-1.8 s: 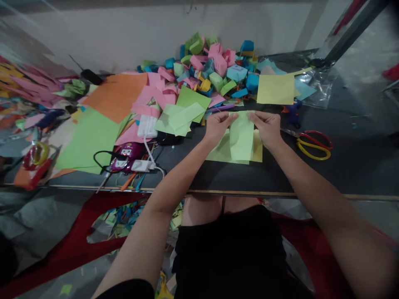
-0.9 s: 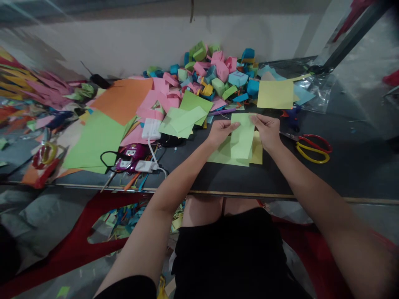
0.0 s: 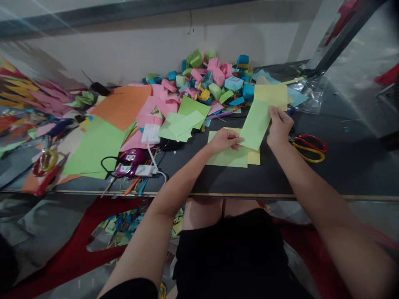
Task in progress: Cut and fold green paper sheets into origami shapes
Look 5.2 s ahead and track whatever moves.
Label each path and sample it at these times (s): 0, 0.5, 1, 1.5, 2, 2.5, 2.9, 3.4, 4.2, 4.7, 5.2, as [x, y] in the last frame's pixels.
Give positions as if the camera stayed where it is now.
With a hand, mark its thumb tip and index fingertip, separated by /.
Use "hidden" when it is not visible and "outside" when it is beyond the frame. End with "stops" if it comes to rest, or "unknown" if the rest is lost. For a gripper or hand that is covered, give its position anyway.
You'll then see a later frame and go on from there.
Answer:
light green origami paper: [256, 125] [243, 126] [239, 122] [237, 119] [236, 118] [237, 117] [239, 115] [242, 120] [239, 128] [236, 137] [239, 126]
left hand: [247, 140]/[239, 144] [238, 131]/[235, 137] [236, 125]/[232, 129] [232, 123]/[229, 126] [230, 122]/[228, 124] [236, 131]/[231, 134] [233, 135]/[227, 136] [236, 133]/[231, 138] [232, 126]/[231, 127] [232, 126]/[231, 123] [238, 126]/[234, 128]
right hand: [270, 104]/[271, 117] [249, 113]/[250, 121] [239, 125]/[242, 130] [235, 129]/[238, 133] [234, 133]/[239, 138] [234, 131]/[236, 134] [236, 130]/[240, 133] [242, 124]/[241, 128] [241, 128]/[239, 128] [242, 133]/[237, 129] [242, 126]/[243, 125]

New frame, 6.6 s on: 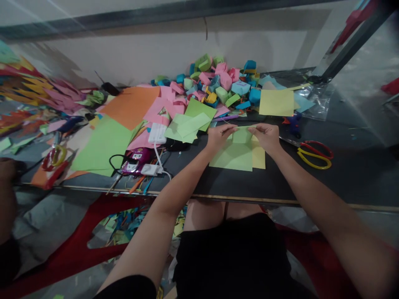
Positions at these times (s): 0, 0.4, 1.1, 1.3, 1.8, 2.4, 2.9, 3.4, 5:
light green origami paper: [242, 135] [242, 136] [243, 137] [242, 136] [242, 137] [235, 126] [243, 134] [245, 143] [242, 134]
left hand: [236, 128]/[237, 127] [235, 127]/[235, 128] [235, 131]/[239, 129] [235, 132]/[238, 133] [238, 130]/[238, 134] [229, 120]/[227, 127] [238, 128]/[235, 135] [240, 136]/[239, 141] [238, 126]/[236, 131]

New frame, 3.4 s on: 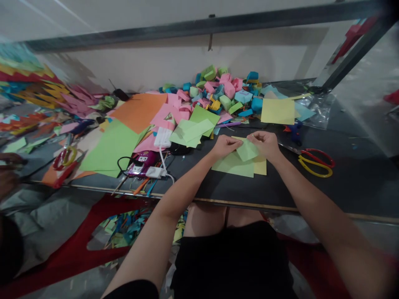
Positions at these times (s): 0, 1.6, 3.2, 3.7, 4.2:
light green origami paper: [247, 149] [244, 140] [246, 141] [248, 144] [249, 143]
left hand: [243, 142]/[241, 147] [241, 133]/[238, 137] [245, 145]/[241, 151] stops

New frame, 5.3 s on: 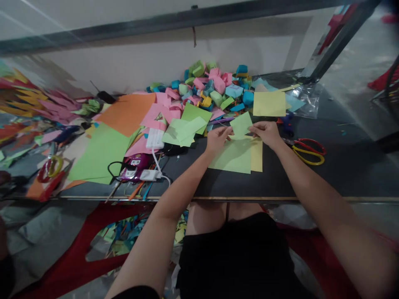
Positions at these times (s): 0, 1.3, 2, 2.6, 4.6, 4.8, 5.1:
light green origami paper: [241, 125] [240, 149] [239, 145] [235, 145] [235, 152] [230, 144] [236, 126]
left hand: [232, 126]/[232, 131] [238, 156]/[231, 152] [232, 145]/[231, 145] [230, 150]/[229, 145] unknown
right hand: [246, 128]/[250, 131] [245, 132]/[246, 135] [246, 134]/[246, 140] [245, 149]/[243, 146] [234, 152]/[232, 147] [237, 145]/[234, 146] [248, 118]/[245, 123]

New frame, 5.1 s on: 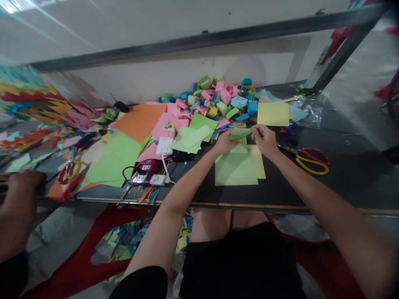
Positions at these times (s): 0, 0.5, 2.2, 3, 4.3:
light green origami paper: [241, 134] [241, 137] [242, 142] [245, 144] [245, 138]
left hand: [243, 141]/[239, 133] [238, 128]/[235, 140] [240, 135]/[237, 138] [243, 142]/[244, 143] [241, 140]/[242, 140]
right hand: [252, 127]/[249, 131] [242, 135]/[247, 143] [244, 136]/[244, 135] [246, 142]/[247, 141] [243, 140]/[241, 137]

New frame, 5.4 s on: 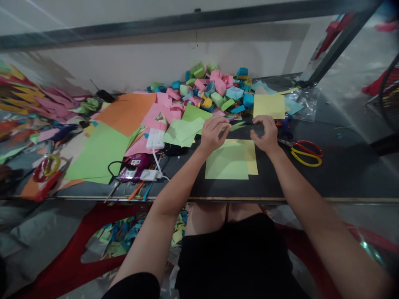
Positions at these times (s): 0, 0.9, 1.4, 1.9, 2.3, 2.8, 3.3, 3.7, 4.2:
light green origami paper: [236, 125] [239, 137] [230, 130] [226, 133] [231, 126] [233, 120] [235, 131] [234, 130] [247, 139]
left hand: [229, 128]/[230, 126] [240, 146]/[236, 130] [222, 122]/[220, 128] [228, 125]/[221, 127] [222, 121]/[214, 124] [219, 116]/[218, 122] [231, 132]/[225, 128] [228, 124]/[227, 125] [247, 135]/[243, 120]
right hand: [249, 131]/[250, 125] [242, 135]/[247, 144] [239, 134]/[248, 144] [229, 152]/[233, 126] [244, 125]/[242, 128] [248, 123]/[246, 127] [243, 127]/[244, 129] [243, 130]/[238, 125] [242, 140]/[227, 141]

